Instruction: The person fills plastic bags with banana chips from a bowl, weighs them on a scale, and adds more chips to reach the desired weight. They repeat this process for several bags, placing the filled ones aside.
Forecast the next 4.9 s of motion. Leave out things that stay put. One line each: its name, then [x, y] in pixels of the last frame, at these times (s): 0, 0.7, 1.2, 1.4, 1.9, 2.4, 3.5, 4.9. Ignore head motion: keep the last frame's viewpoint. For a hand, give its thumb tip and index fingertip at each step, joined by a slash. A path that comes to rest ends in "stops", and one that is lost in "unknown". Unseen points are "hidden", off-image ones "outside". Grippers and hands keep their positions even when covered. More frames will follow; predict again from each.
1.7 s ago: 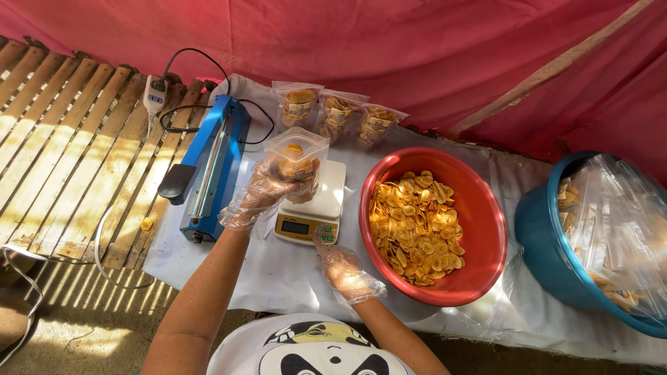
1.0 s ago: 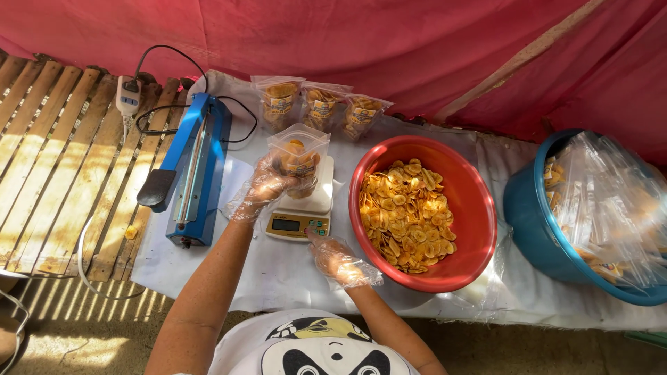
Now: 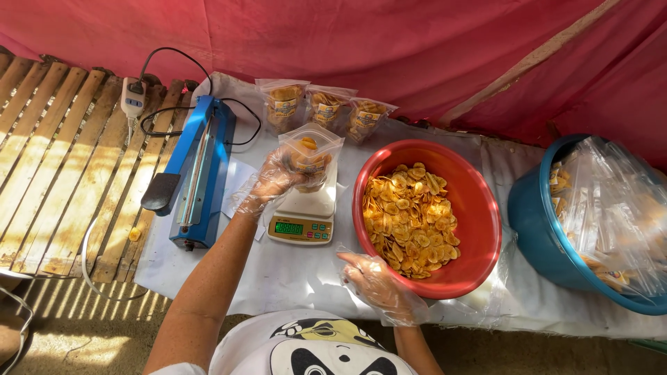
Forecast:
clear plastic bag of banana chips: [310, 156] [301, 145] [302, 147] [308, 155] [310, 167] stops
left hand: [310, 182]/[308, 155] [293, 209]/[292, 176] [271, 229]/[272, 192] [272, 229]/[274, 191] [301, 194]/[303, 153] [296, 195]/[299, 151] [252, 207]/[245, 178] [260, 201]/[255, 179]
right hand: [347, 269]/[341, 255] [421, 247]/[418, 238] [417, 246]/[414, 237] [416, 247]/[413, 238] [416, 247]/[412, 238] [418, 246]/[414, 237] [398, 189]/[396, 185] [397, 180]/[401, 183]

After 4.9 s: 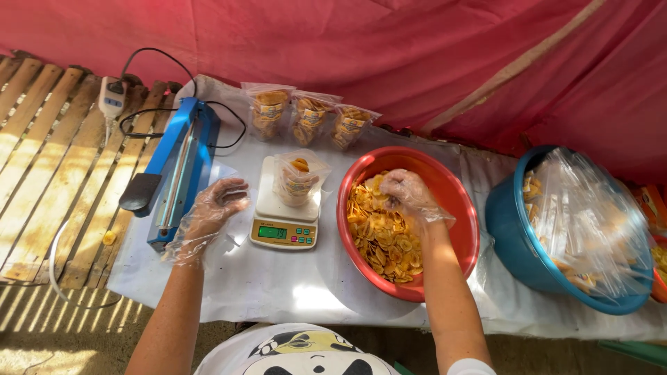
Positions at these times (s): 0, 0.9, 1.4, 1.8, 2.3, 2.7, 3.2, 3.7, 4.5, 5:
pinch of yellow banana chips: hidden hidden hidden hidden hidden hidden hidden [372, 182] [373, 186] [301, 152]
left hand: [246, 205]/[241, 183] [266, 189]/[261, 168] [262, 194]/[256, 173] [261, 197]/[254, 176] [245, 196]/[243, 185] [245, 201]/[240, 199] [241, 203]/[237, 201] [238, 208]/[233, 204] [246, 205]/[240, 200] [250, 200]/[244, 199]
right hand: [382, 184]/[385, 188] [312, 156]/[310, 150] [313, 156]/[309, 142] [309, 160]/[304, 155] [392, 172]/[391, 171] [377, 202]/[371, 192] [375, 193]/[375, 175] [376, 194]/[375, 183] [379, 198]/[377, 190] [311, 153]/[304, 142]

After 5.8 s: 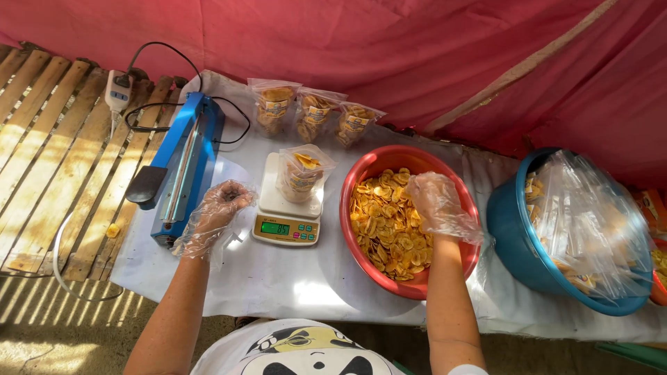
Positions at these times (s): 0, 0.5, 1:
right hand: [392, 182]/[392, 181] [351, 154]/[349, 153] [368, 175]/[368, 174]

